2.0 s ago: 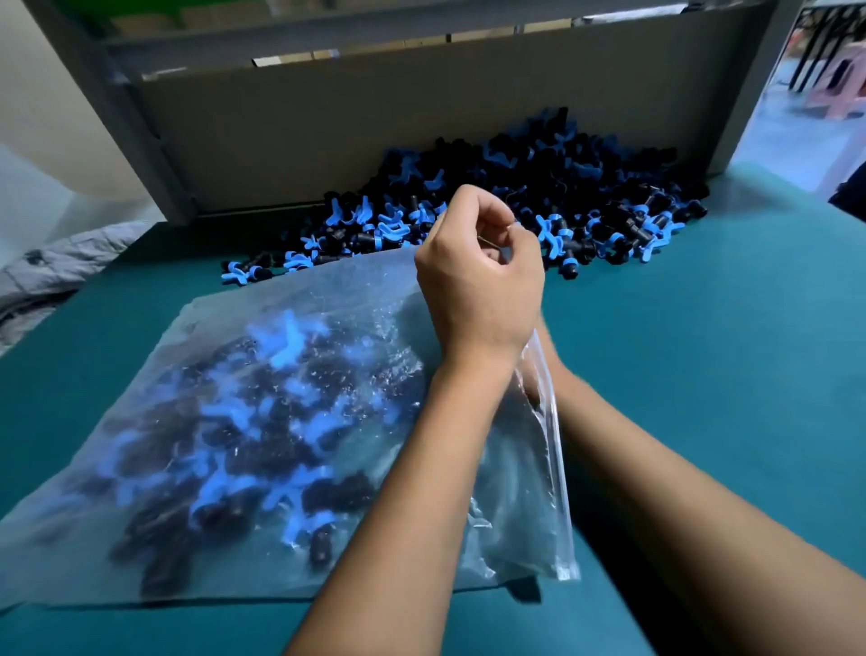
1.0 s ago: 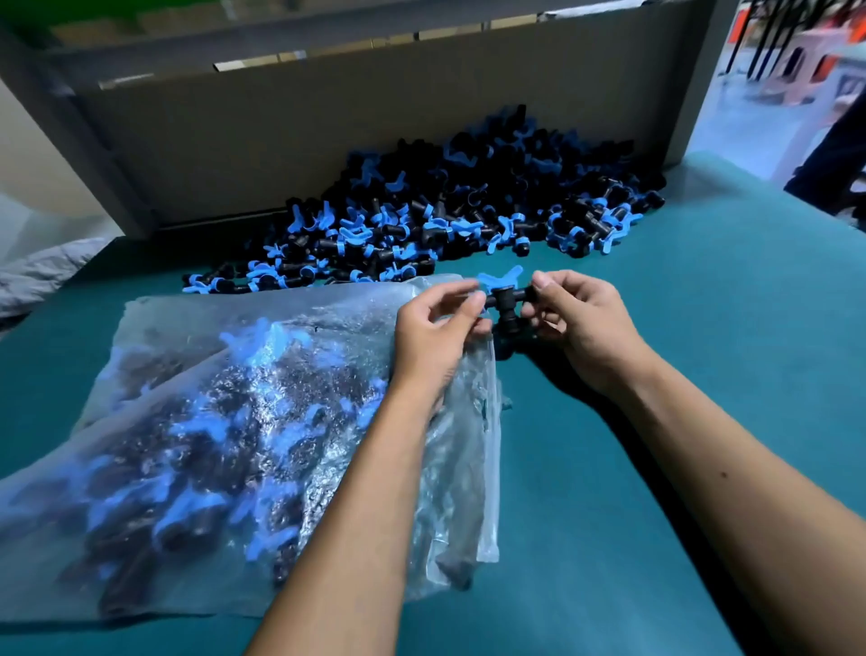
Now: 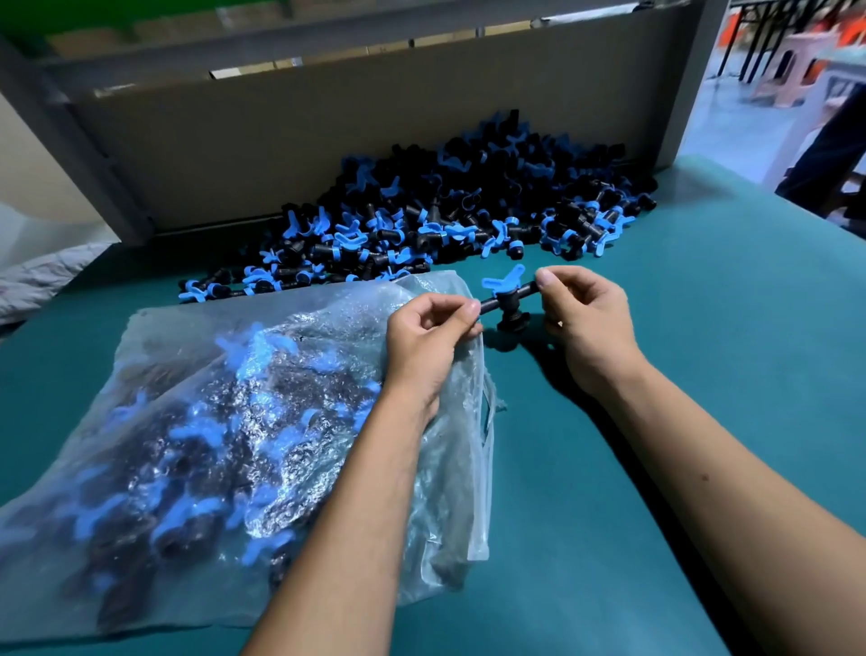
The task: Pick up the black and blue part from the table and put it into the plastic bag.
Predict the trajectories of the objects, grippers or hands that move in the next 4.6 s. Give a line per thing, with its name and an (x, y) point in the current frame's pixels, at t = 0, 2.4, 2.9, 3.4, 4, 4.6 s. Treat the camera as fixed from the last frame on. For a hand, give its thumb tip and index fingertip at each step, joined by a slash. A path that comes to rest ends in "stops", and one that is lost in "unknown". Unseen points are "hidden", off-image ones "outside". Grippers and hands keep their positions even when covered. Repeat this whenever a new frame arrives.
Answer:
black and blue valve part: (563, 242) (563, 242) (554, 254) (490, 292) (486, 307) (485, 294)
left hand: (474, 310)/(469, 307) (466, 300)/(468, 297) (473, 335)/(473, 331) (479, 315)/(467, 268) (462, 312)/(460, 300) (447, 304)/(431, 292)
right hand: (539, 274)/(539, 279) (524, 283)/(514, 280) (534, 278)/(542, 264) (512, 286)/(522, 285) (501, 289)/(502, 297) (521, 283)/(516, 278)

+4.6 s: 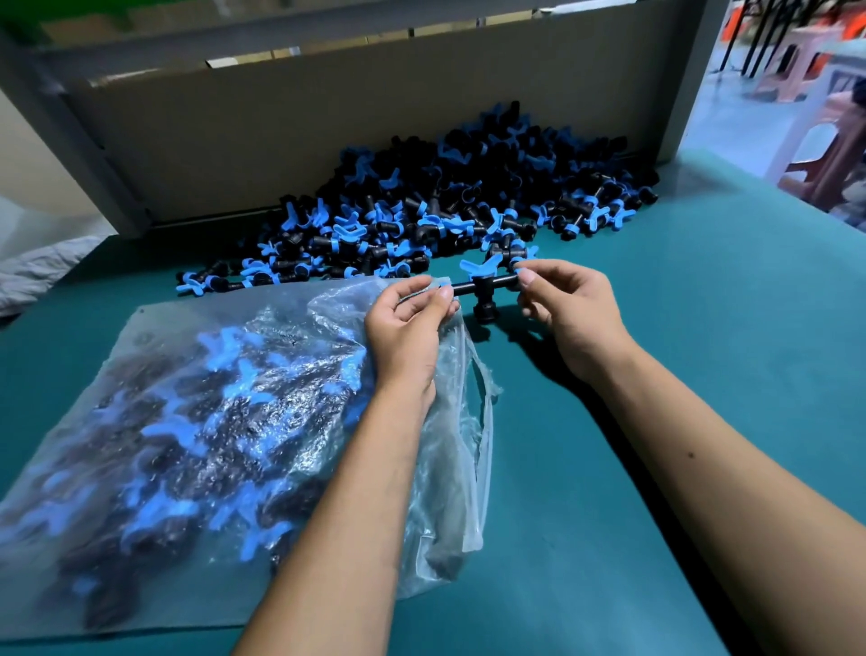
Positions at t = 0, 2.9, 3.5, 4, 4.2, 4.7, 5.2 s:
black and blue valve part: (516, 256) hidden (503, 290) (493, 302) (490, 305) (499, 289) (502, 289)
left hand: (446, 296)/(430, 285) (453, 268)/(460, 269) (447, 305)/(452, 319) (477, 308)/(458, 299) (485, 307)/(469, 305) (472, 303)/(461, 294) (473, 298)/(463, 297)
right hand: (520, 275)/(516, 271) (482, 261)/(480, 268) (513, 294)/(527, 283) (500, 305)/(509, 277) (498, 298)/(503, 299) (532, 275)/(544, 267) (533, 273)/(549, 268)

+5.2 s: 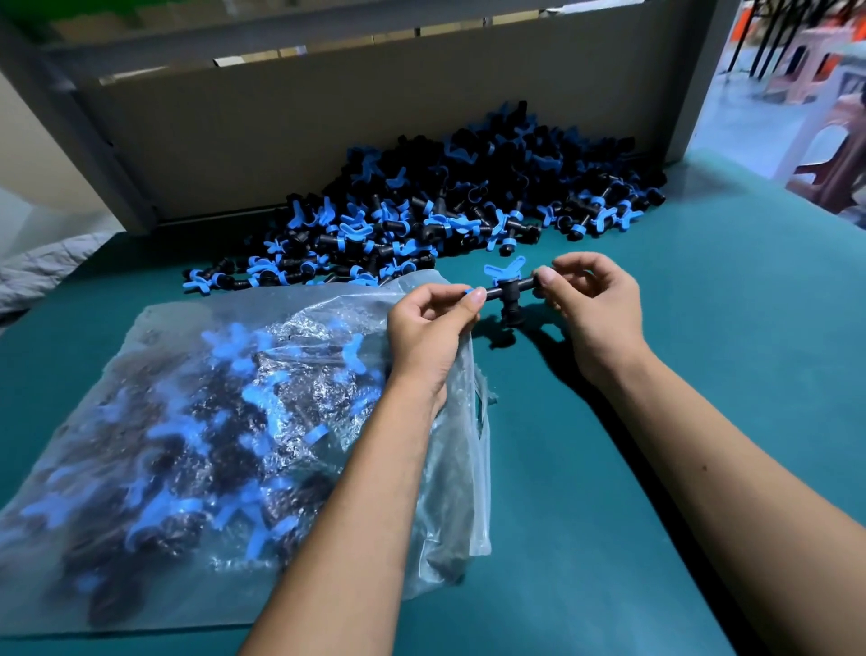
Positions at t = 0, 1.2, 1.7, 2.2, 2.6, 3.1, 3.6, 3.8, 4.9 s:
black and blue valve part: (509, 289) (473, 307) hidden hidden hidden hidden hidden hidden hidden
black and blue valve part: (513, 231) (513, 231) (513, 231) (513, 231) (509, 230) (523, 275) (501, 293) (500, 292) (500, 275)
left hand: (480, 298)/(470, 297) (426, 262)/(426, 255) (443, 218)/(447, 218) (438, 279)/(440, 276) (483, 317)/(488, 307) (462, 313)/(457, 301) (488, 303)/(478, 294) (490, 302)/(481, 294) (488, 270)/(478, 286)
right hand: (541, 274)/(556, 269) (487, 326)/(487, 300) unknown

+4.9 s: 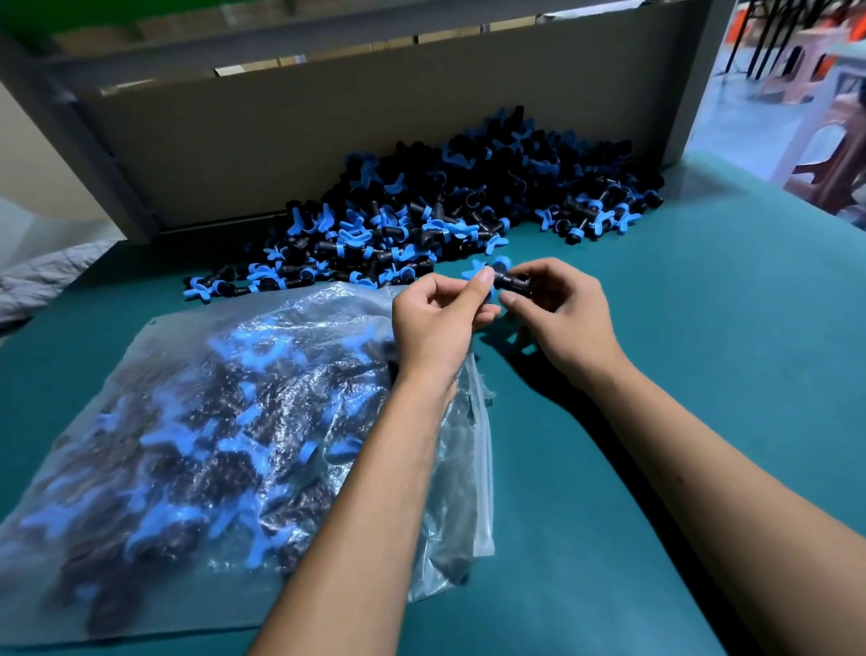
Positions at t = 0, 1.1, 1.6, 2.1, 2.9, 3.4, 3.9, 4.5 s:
translucent plastic zip bag: (253, 463) (259, 451) (250, 446) (258, 454) (254, 459) stops
black and blue valve part: hidden hidden hidden hidden (454, 256) (464, 266) (480, 297) (497, 294)
left hand: (485, 275)/(476, 291) (451, 239)/(448, 236) (474, 230)/(477, 230) (449, 280)/(453, 278) (447, 327)/(451, 326) (447, 327)/(452, 328) (477, 305)/(461, 276) (480, 302)/(475, 293)
right hand: (502, 298)/(510, 282) (406, 374)/(399, 379) unknown

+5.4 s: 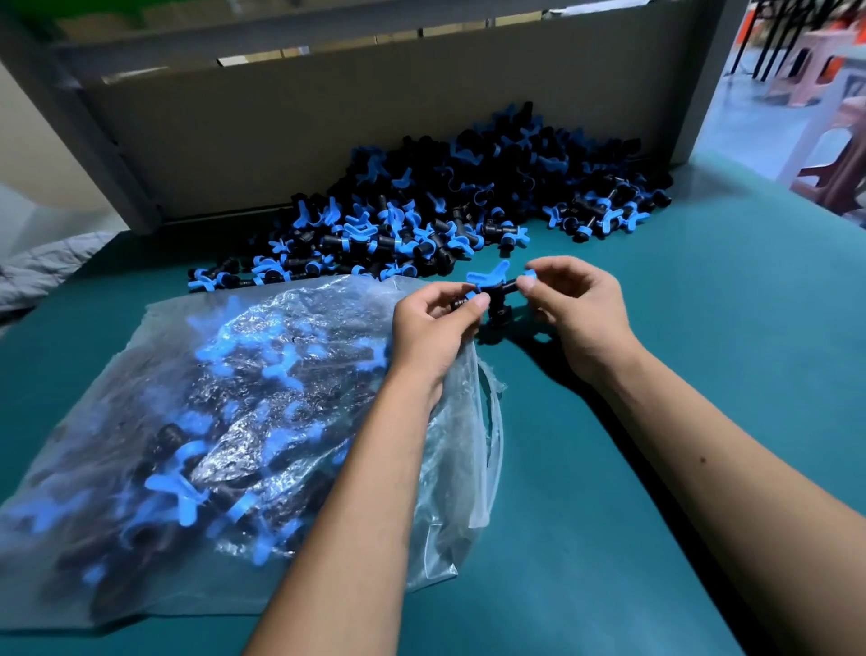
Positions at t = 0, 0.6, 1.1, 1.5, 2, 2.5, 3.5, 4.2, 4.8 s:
black and blue valve part: (495, 291) (481, 279) (495, 257) (455, 329) hidden hidden hidden hidden hidden
black and blue valve part: (506, 237) (506, 237) (506, 237) (506, 237) (506, 237) (506, 237) (508, 294) (507, 290) (532, 286)
left hand: (483, 304)/(474, 294) (454, 268)/(462, 297) (450, 326)/(449, 308) (419, 254)/(417, 241) (455, 252)/(458, 242) (461, 320)/(469, 312) (487, 285)/(482, 297) (488, 300)/(480, 291) (498, 304)/(493, 297)
right hand: (517, 286)/(527, 275) (505, 282)/(507, 287) (511, 275)/(504, 276) (461, 340)/(455, 316) (445, 361)/(453, 379) (495, 276)/(500, 248) (522, 309)/(528, 286) (534, 279)/(542, 285) (564, 264)/(567, 268)

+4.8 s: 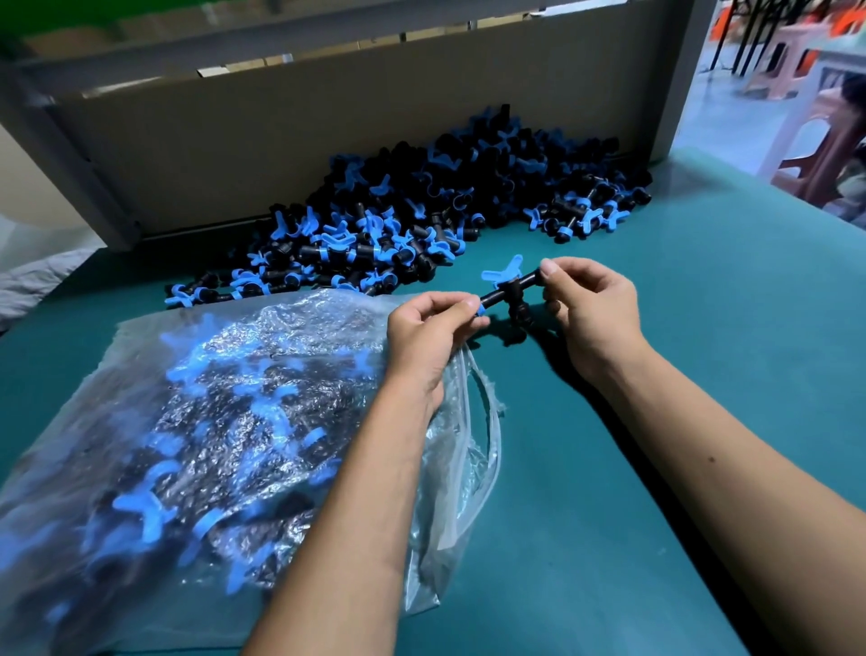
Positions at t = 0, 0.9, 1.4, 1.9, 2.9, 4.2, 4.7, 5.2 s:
black and blue valve part: (511, 289) (526, 255) hidden hidden hidden hidden hidden hidden
black and blue valve part: hidden hidden hidden hidden (453, 278) (481, 303) (485, 301) (485, 283)
black and blue valve part: hidden hidden hidden hidden (512, 234) (573, 266) stops
left hand: (477, 309)/(472, 303) (439, 338)/(440, 329) (429, 241)/(439, 235) (407, 255)/(414, 255) (428, 330)/(432, 330) (477, 301)/(459, 301) (486, 308)/(467, 306) (465, 279)/(451, 299)
right hand: (542, 266)/(546, 270) (555, 258)/(541, 268) (409, 378)/(399, 361) (442, 293)/(430, 288) (507, 279)/(491, 250) (488, 303)/(497, 305) (491, 301)/(498, 299) (482, 311)/(497, 290)

